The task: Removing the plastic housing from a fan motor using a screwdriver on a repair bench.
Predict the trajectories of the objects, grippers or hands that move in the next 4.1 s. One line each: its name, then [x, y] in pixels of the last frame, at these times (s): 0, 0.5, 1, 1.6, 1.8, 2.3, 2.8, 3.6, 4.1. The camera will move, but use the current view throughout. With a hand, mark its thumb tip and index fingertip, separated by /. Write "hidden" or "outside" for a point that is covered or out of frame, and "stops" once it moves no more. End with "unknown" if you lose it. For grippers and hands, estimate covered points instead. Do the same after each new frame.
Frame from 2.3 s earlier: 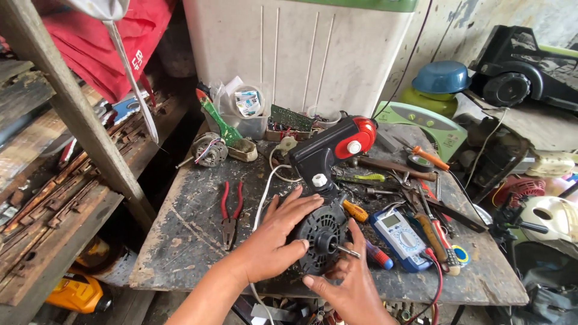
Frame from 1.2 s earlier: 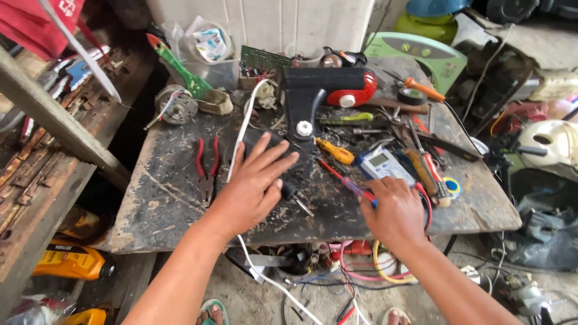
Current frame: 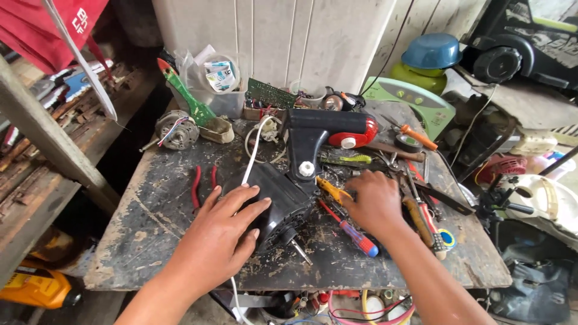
black fan motor with black and red mount: [278, 194] [279, 195] [277, 193] [277, 191] [275, 189] [275, 190] [279, 191] [275, 191] [256, 183]
yellow-handled screwdriver: [332, 190] [353, 204] [332, 279] [322, 290] [322, 285] [327, 285] [327, 272] [316, 282] [317, 273]
left hand: [255, 233]/[270, 200] [253, 237]/[269, 202] [267, 239]/[273, 213] [266, 237]/[271, 212] [267, 237]/[275, 209] [268, 237]/[275, 208] [268, 239]/[278, 212] [261, 246]/[275, 213] [278, 261]/[279, 251]
right hand: [344, 197]/[348, 188] [362, 213]/[371, 209] [338, 288]/[341, 280] [318, 303]/[324, 294] [320, 302]/[326, 292] [327, 294]/[329, 286] [337, 280]/[327, 278] [323, 287]/[320, 271] [327, 285]/[319, 276]

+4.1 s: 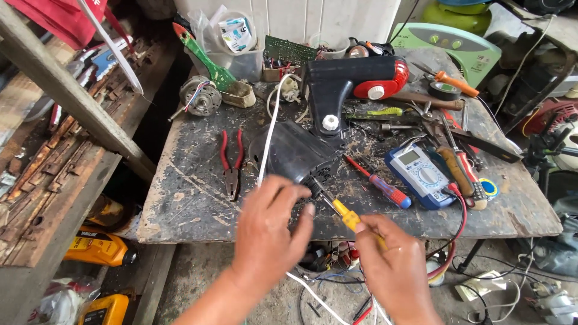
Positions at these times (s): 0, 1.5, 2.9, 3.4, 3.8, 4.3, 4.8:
yellow-handled screwdriver: [348, 216] [311, 209] [311, 206] [312, 205] [313, 204] [311, 213] [315, 213]
white power cord: [261, 176] [261, 176] [177, 152] [92, 137] [152, 168] stops
left hand: [309, 207]/[309, 199] [308, 183]/[295, 208] [174, 159]/[180, 166] [156, 146]/[123, 104] [164, 159]/[139, 134] [313, 183]/[299, 195] [308, 184]/[307, 191]
right hand: [359, 232]/[351, 224] [313, 218]/[311, 208] [311, 222]/[317, 208] [320, 216]/[323, 208] [324, 218]/[325, 211] [308, 227]/[318, 208] [307, 230]/[318, 209]

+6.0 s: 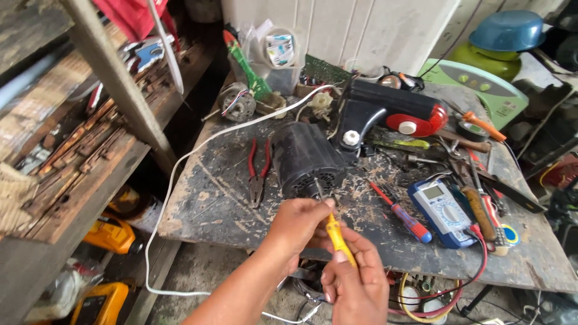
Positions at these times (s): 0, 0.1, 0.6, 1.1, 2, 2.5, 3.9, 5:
yellow-handled screwdriver: [334, 231] [335, 233] [336, 228] [342, 234] [377, 250] [369, 253] [376, 266] [334, 249]
left hand: [331, 204]/[338, 215] [335, 203]/[331, 218] [316, 194]/[320, 194] [315, 185]/[318, 183] [315, 181]/[317, 187] [303, 173]/[294, 177] [323, 188]/[330, 200] [299, 207]/[308, 204]
right hand: [339, 250]/[340, 229] [335, 251]/[339, 228] [331, 254]/[335, 236] [340, 260]/[336, 244] [376, 271]/[375, 256] [368, 269]/[368, 254] [383, 283]/[382, 270] [343, 274]/[340, 261]

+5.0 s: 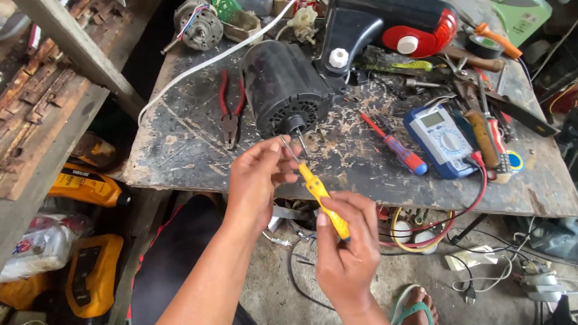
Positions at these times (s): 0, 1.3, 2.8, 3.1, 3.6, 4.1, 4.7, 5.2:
yellow-handled screwdriver: [316, 188] [294, 173] [295, 178] [295, 177] [298, 178] [290, 183] [296, 179] [297, 175]
left hand: [279, 146]/[290, 142] [261, 143]/[256, 133] [285, 138]/[285, 149] [285, 138]/[285, 147] [285, 134]/[288, 146] [282, 140]/[292, 144] [287, 139]/[288, 143] [275, 135]/[280, 137]
right hand: [327, 214]/[323, 200] [293, 193]/[297, 164] [288, 198]/[296, 177] [287, 197]/[297, 173] [296, 194]/[299, 176] [296, 201]/[302, 179] [292, 198]/[300, 180] [299, 200]/[296, 184]

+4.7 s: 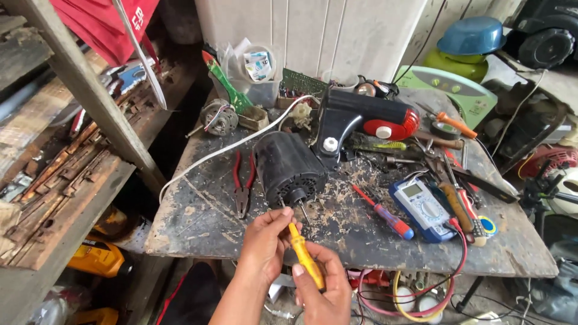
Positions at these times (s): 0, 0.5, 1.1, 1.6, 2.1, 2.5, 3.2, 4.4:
yellow-handled screwdriver: [300, 247] [302, 245] [304, 246] [301, 248] [314, 251] [317, 249] [379, 265] [384, 262]
left hand: [291, 211]/[292, 214] [280, 208]/[284, 210] [281, 205]/[285, 208] [277, 207]/[284, 207] [272, 202]/[280, 206] [277, 203]/[279, 207] [273, 199]/[275, 201] [345, 229]/[342, 203]
right hand: [297, 265]/[303, 248] [304, 267]/[301, 252] [309, 274]/[301, 259] [292, 267]/[301, 247] [312, 274]/[315, 250] [320, 273]/[318, 253] [379, 283]/[384, 268] [384, 278]/[387, 263]

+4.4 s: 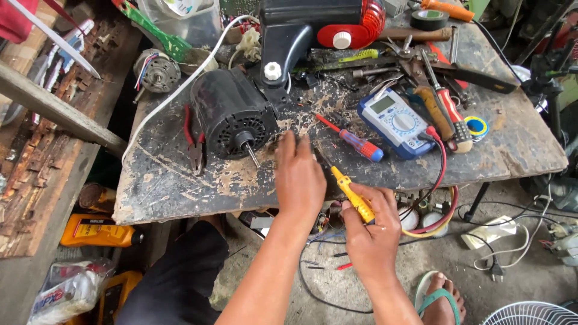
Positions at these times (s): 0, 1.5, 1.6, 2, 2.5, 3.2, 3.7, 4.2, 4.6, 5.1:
yellow-handled screwdriver: [347, 188] [290, 168] [288, 169] [281, 172] [281, 172] [288, 170] stops
left hand: [311, 161]/[304, 134] [255, 150]/[267, 152] [261, 150]/[270, 151] [273, 151]/[271, 151] [273, 152]/[270, 150] [258, 138]/[265, 150] [246, 134]/[265, 145] [246, 136]/[263, 147] [277, 142]/[280, 140] [272, 138]/[275, 138]
right hand: [348, 204]/[350, 189] [294, 185]/[295, 169] [292, 186]/[293, 170] [283, 194]/[280, 175] [284, 192]/[282, 174] [291, 184]/[293, 171] [292, 179]/[286, 174] [288, 180]/[284, 177] [284, 182]/[288, 169] [282, 191]/[288, 168]

